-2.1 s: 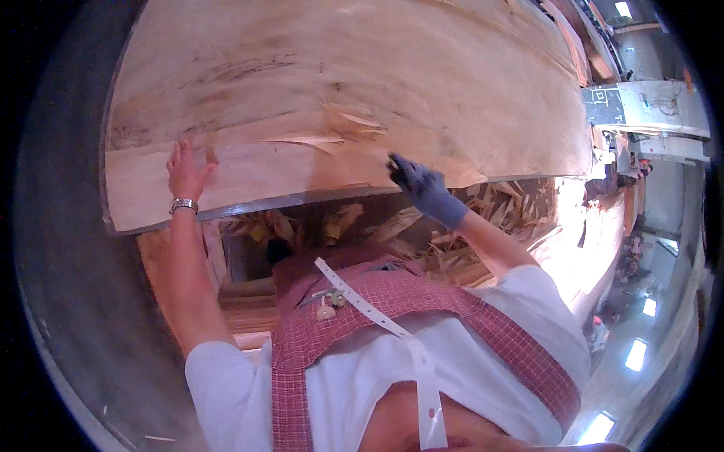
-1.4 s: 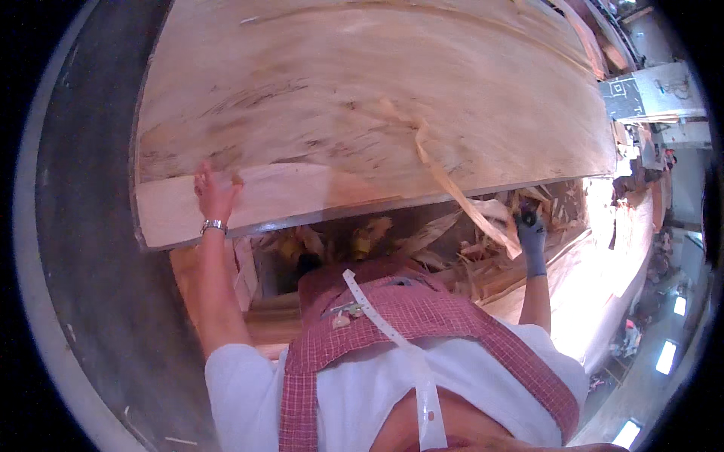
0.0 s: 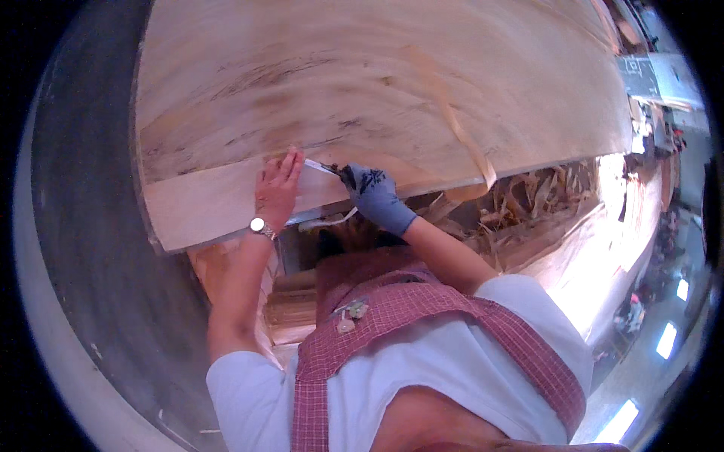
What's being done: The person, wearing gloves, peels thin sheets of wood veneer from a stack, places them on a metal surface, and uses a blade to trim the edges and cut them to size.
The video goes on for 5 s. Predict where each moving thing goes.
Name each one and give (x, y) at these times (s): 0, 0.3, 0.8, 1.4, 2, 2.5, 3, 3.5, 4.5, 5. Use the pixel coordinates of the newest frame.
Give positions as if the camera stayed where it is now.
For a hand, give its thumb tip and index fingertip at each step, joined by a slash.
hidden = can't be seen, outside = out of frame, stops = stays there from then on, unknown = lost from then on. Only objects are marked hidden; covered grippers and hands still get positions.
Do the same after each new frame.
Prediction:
small dark utility knife: (337, 172) (423, 178) (426, 178) (215, 215) (200, 183) (269, 180) (277, 163) (464, 124) (488, 9) (396, 2)
white perforated tape strip: (322, 168) (402, 168) (410, 177) (175, 207) (177, 185) (239, 176) (244, 187) (406, 300) stops
thin narrow veneer offcut: (459, 130) (459, 130) (459, 130) (459, 130) (459, 130) (459, 130) (459, 130) (436, 90) hidden hidden
left hand: (287, 184)/(300, 155) (310, 175)/(318, 150) (389, 183)/(392, 161) (164, 179)/(163, 183) (163, 197)/(154, 178) (230, 188)/(230, 162) (246, 77)/(239, 55) (425, 124)/(418, 119) (242, 23)/(258, 22) (342, 85)/(334, 79)
right hand: (343, 181)/(347, 178) (402, 185)/(397, 188) (412, 194)/(410, 190) (215, 227)/(216, 224) (197, 192)/(204, 188) (253, 193)/(258, 193) (271, 190)/(271, 186) (461, 129)/(466, 119) (492, 50)/(480, 46) (415, 35)/(407, 35)

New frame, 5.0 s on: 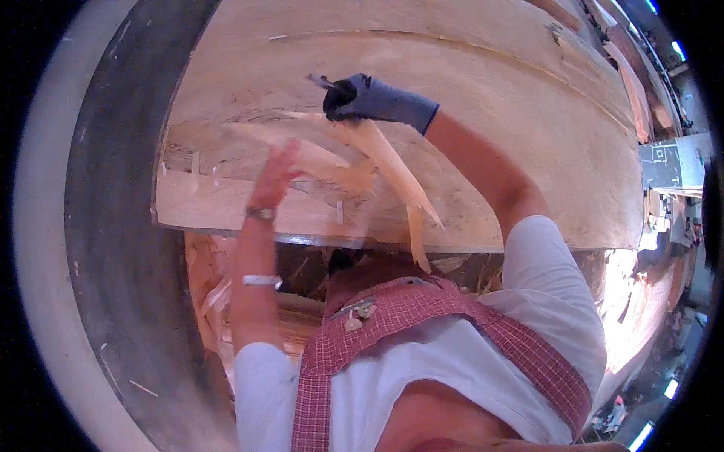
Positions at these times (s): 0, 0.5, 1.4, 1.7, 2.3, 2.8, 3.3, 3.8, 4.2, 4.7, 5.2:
small dark utility knife: (324, 84) (348, 27) (360, 182) (351, 145) (325, 234) (346, 211) (375, 233) (372, 183) (326, 199) (399, 193) (324, 190)
tapered veneer patch piece: (373, 153) (365, 137) (316, 199) (287, 180) (260, 212) (288, 227) (307, 228) (334, 183) (335, 178) (337, 180) (314, 191)
left hand: (285, 150)/(290, 141) (271, 281)/(253, 272) (272, 212)/(272, 214) (272, 191)/(273, 197) (266, 231)/(268, 231) (269, 257)/(268, 257) (277, 254)/(277, 254) (313, 200)/(314, 205) (313, 211)/(301, 202) (341, 199)/(312, 189) (342, 198)/(298, 183)
right hand: (334, 115)/(332, 113) (336, 51)/(340, 47) (363, 200)/(362, 187) (354, 164)/(358, 152) (340, 236)/(334, 223) (356, 220)/(354, 202) (387, 235)/(389, 229) (379, 195)/(379, 187) (337, 208)/(338, 197) (412, 195)/(406, 191) (343, 188)/(336, 184)

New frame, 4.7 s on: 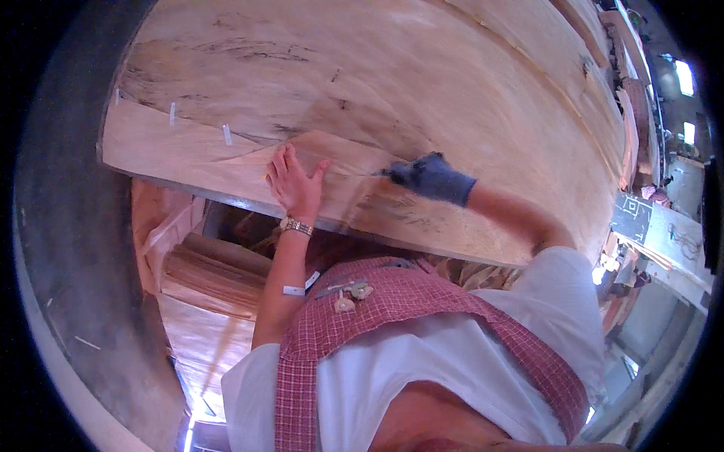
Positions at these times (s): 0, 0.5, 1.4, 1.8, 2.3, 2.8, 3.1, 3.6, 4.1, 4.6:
small dark utility knife: (388, 173) (304, 149) (428, 194) (380, 159) (359, 143) (367, 165) (288, 244) (302, 259) (414, 169) (405, 181)
white perforated tape strip: (301, 288) (301, 288) (301, 288) (301, 288) (301, 288) (301, 288) (283, 296) (298, 305) (387, 184) (392, 193)
tapered veneer patch piece: (339, 156) (307, 168) (366, 171) (357, 174) (357, 174) (344, 175) (352, 169) (352, 164) (357, 167) (335, 162)
left hand: (321, 163)/(290, 144) (323, 163)/(275, 135) (320, 162)/(281, 130) (317, 163)/(298, 135) (263, 259)/(262, 233) (321, 167)/(327, 140) (319, 161)/(331, 140) (327, 168)/(334, 149) (346, 177)/(346, 162) (360, 183)/(387, 172)
right hand: (403, 180)/(397, 172) (327, 152)/(320, 144) (433, 199)/(441, 183) (377, 174)/(377, 171) (358, 155)/(360, 157) (352, 190)/(344, 188) (284, 272)/(270, 241) (303, 275)/(294, 261) (395, 193)/(387, 189) (392, 190)/(384, 194)

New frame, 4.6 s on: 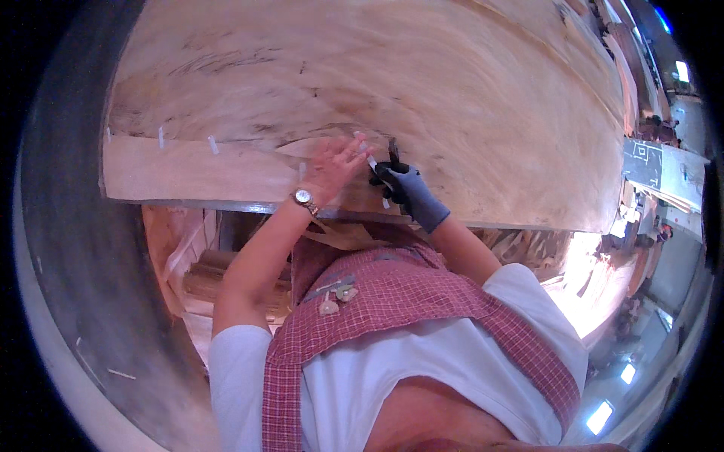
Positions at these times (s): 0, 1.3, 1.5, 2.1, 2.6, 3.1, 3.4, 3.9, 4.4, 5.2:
small dark utility knife: (394, 154) (333, 157) (344, 141) (357, 137) (310, 113) (181, 118) (188, 158) (164, 172) (166, 124) (156, 152)
white perforated tape strip: (372, 163) (318, 163) (322, 147) (337, 156) hidden hidden hidden hidden hidden hidden
large pale veneer sheet: (385, 73) (385, 73) (385, 73) (385, 73) (385, 73) (385, 73) (385, 73) (261, 33) (312, 15) (313, 26)
ragged brown veneer scrap strip: hidden hidden hidden hidden hidden hidden hidden hidden (138, 165) (151, 174)
left hand: (348, 163)/(373, 148) (280, 174)/(301, 150) (279, 174)/(300, 149) (323, 164)/(327, 142) (309, 171)/(303, 149) (216, 168)/(198, 155) (165, 188)/(160, 184) (143, 193)/(141, 183) (139, 189)/(120, 170) (110, 215)/(109, 211)
right hand: (381, 165)/(376, 170) (334, 170)/(338, 167) (339, 158)/(342, 158) (347, 156)/(350, 158) (307, 128)/(308, 118) (189, 134)/(195, 112) (190, 169)/(193, 149) (166, 187)/(170, 172) (169, 134)/(171, 126) (164, 152)/(165, 146)

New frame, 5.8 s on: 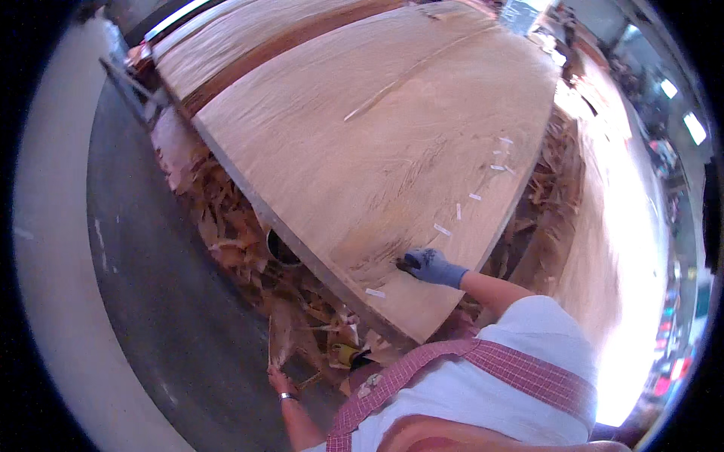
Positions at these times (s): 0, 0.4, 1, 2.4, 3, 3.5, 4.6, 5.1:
small dark utility knife: (404, 261) (410, 263) (428, 218) (184, 143) (185, 153) (181, 141) (176, 146) (163, 45)
large pale veneer sheet: (402, 141) (389, 139) (421, 130) stops
ragged brown veneer scrap strip: (283, 328) (270, 308) (217, 256) hidden hidden hidden hidden hidden
long wide reddish veneer strip: (172, 141) (172, 141) (172, 141) (172, 141) (172, 141) (172, 141) (171, 132) (143, 78)
left hand: (269, 363)/(278, 368) (240, 318)/(238, 311) (186, 246)/(189, 250) (122, 98)/(122, 97) (195, 174)/(193, 172) (179, 175)/(182, 179) (177, 165)/(176, 170) (153, 131)/(165, 132)
right hand: (408, 265)/(416, 262) (405, 268)/(412, 262) (420, 216)/(423, 220) (183, 142)/(187, 144) (186, 155)/(188, 148) (179, 143)/(182, 144) (178, 145)/(180, 144) (162, 46)/(163, 43)

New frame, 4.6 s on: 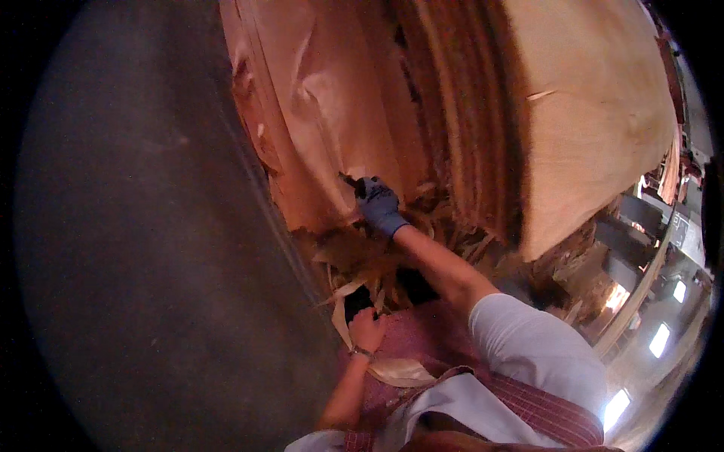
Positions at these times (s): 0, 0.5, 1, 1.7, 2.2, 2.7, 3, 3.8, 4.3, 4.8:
small dark utility knife: (351, 182) hidden (655, 327) (641, 334) (598, 378) (606, 389) (653, 283) (654, 279) (648, 292) (647, 287)
large pale veneer sheet: (639, 288) (639, 288) (639, 288) (639, 288) (639, 288) (639, 288) (639, 288) (639, 288) (639, 288) (623, 282)
long wide reddish veneer strip: (328, 102) (624, 333) (644, 281) (690, 254) (667, 323) (631, 338) (647, 316) stops
left hand: (381, 317)/(371, 312) (316, 206)/(355, 193) (567, 68)/(558, 55) unknown

